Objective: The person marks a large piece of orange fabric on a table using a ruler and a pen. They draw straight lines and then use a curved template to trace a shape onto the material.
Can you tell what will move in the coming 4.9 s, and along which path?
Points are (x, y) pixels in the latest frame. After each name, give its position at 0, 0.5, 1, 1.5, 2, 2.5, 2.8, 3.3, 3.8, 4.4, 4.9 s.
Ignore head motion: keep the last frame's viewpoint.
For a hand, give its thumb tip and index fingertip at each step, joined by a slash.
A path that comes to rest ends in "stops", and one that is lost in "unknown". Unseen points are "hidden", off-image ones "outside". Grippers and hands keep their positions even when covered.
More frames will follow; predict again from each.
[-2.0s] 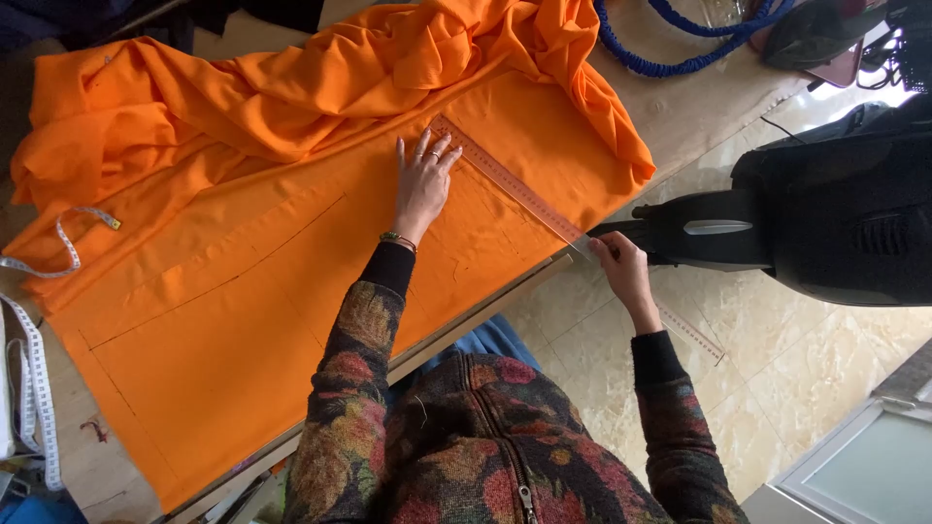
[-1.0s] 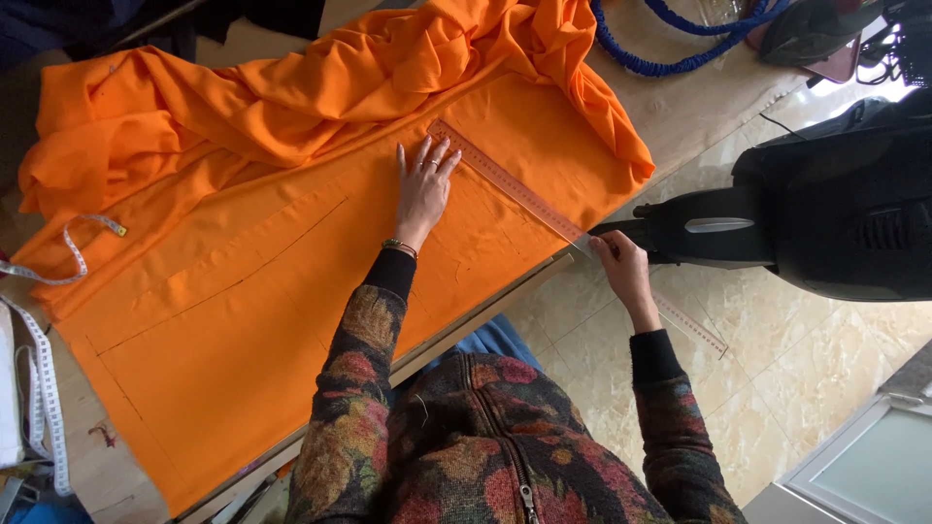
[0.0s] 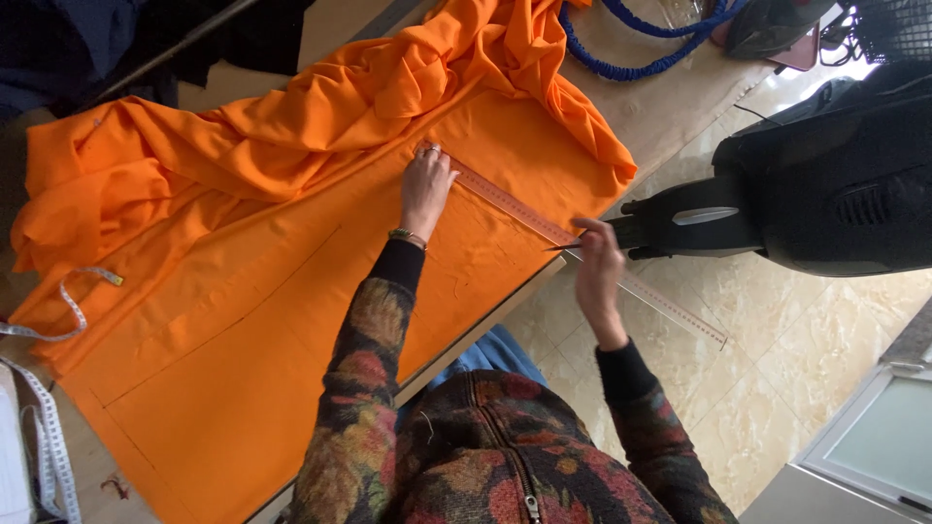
thin dark pen: (568, 246) (459, 190) (455, 189) (524, 235) (442, 184) (490, 206) (438, 186) (497, 210) (454, 186) (463, 199) (465, 191)
left hand: (457, 175)/(445, 165) (458, 175)/(436, 150) stops
right hand: (587, 231)/(571, 218) (461, 203)/(451, 191) (451, 206)/(449, 194) (524, 251)/(523, 240) (443, 200)/(434, 186) (483, 214)/(483, 210) (434, 199)/(430, 190) (491, 220)/(491, 215) (451, 203)/(448, 193) (462, 212)/(457, 204) (460, 205)/(456, 192)

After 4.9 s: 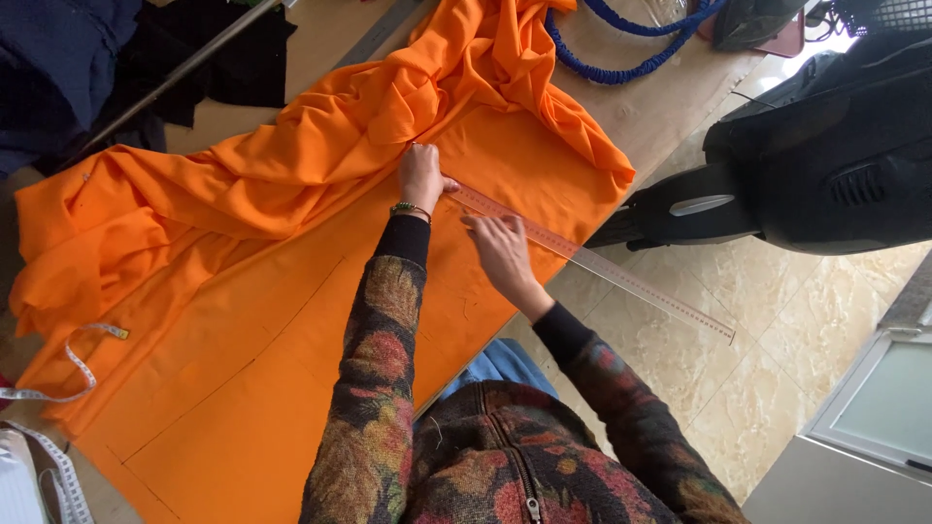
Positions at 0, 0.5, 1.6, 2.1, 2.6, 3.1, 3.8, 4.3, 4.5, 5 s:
long clear ruler with red markings: (577, 255) (576, 255) (578, 254) (551, 319) (599, 312) (574, 331) (569, 330) (575, 333) (577, 335) (548, 326)
thin dark pen: (470, 215) hidden (608, 261) (604, 339) (635, 328) (612, 349) (593, 335) (593, 331) (593, 332) hidden
left hand: (454, 192)/(432, 164) (454, 192)/(433, 165) (458, 189)/(436, 166) (498, 307)/(479, 287) (515, 317)/(489, 281) (512, 296)/(479, 260) (511, 279)/(487, 246) (512, 282)/(488, 250) (514, 283)/(489, 250) (499, 287)/(461, 256)
right hand: (467, 230)/(462, 218) (476, 250)/(481, 248) (591, 258)/(601, 253) (583, 338)/(584, 342) (614, 319)/(615, 324) (591, 341)/(591, 346) (579, 334)/(574, 320) (574, 331)/(570, 320) (575, 329)/(571, 320) (561, 327)/(557, 320)

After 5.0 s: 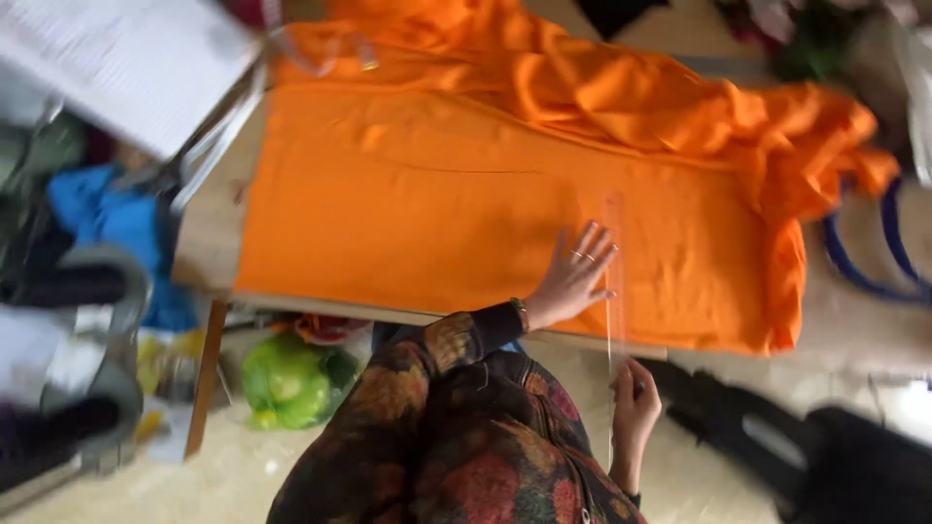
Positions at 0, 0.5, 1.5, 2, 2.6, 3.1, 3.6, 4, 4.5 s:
left hand: (616, 294)/(617, 244) (600, 290)/(599, 238) (605, 300)/(606, 248) (605, 301)/(606, 249) (603, 301)/(605, 250) (603, 301)/(606, 249) (605, 300)/(607, 253) (612, 311)/(619, 267) (620, 311)/(634, 265)

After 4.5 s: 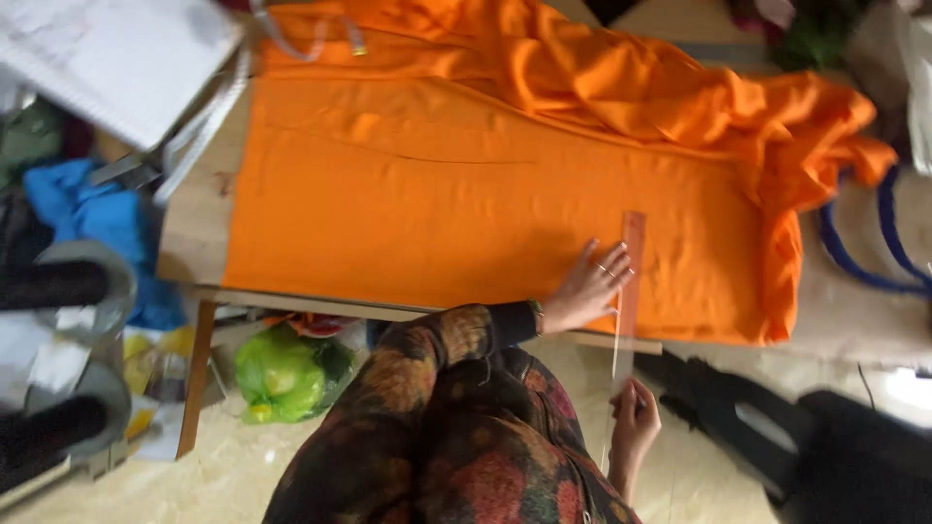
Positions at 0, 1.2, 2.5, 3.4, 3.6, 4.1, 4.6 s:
right hand: (629, 385)/(626, 380) (626, 365)/(623, 360) stops

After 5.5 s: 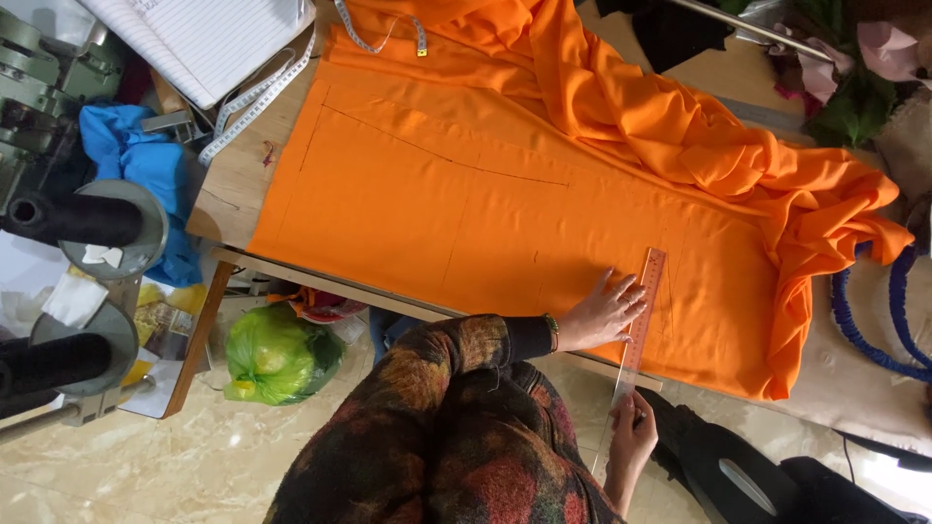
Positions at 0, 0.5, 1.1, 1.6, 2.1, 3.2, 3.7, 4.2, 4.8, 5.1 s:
thin dark pen: hidden hidden (638, 417) (642, 418) (719, 384) (698, 256) (698, 259) (696, 260) hidden hidden
left hand: (629, 342)/(648, 299) (625, 336)/(643, 303) (638, 339)/(648, 305) (642, 338)/(651, 306) (648, 323)/(655, 302) (655, 321)/(662, 277) stops
right hand: (629, 398)/(625, 391) (629, 403)/(630, 393) (631, 401)/(633, 391) (635, 403)/(636, 391) (758, 399)/(731, 371) (713, 249)/(701, 252) (713, 253)/(700, 256) (708, 255)/(699, 260) (730, 352)/(718, 351) (635, 420)/(628, 413)

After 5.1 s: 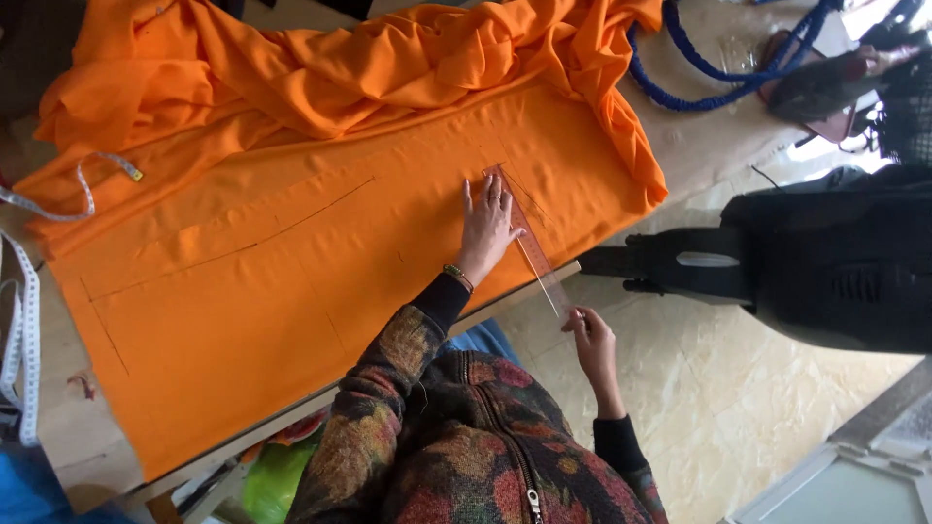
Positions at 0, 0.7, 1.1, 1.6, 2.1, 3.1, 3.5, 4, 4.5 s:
long clear ruler with red markings: (564, 313) (450, 372) (448, 375) (450, 379) (452, 375) (448, 370) (446, 366) (448, 368) (455, 290)
thin dark pen: hidden (479, 386) (470, 376) (472, 379) (473, 376) (399, 233) (396, 231) hidden hidden
left hand: (526, 229)/(506, 192) (410, 287)/(389, 247) (408, 289)/(392, 251) (413, 294)/(397, 254) (414, 291)/(397, 252) (416, 293)/(396, 252) (414, 292)/(397, 254) (415, 293)/(396, 254) (436, 303)/(431, 276)
right hand: (575, 313)/(568, 310) (467, 377)/(457, 378) (460, 371)/(455, 361) (460, 372)/(456, 364) (462, 369)/(457, 360) (408, 228)/(406, 230) (404, 227)/(400, 230) (440, 385)/(466, 347) (461, 304)/(461, 270)

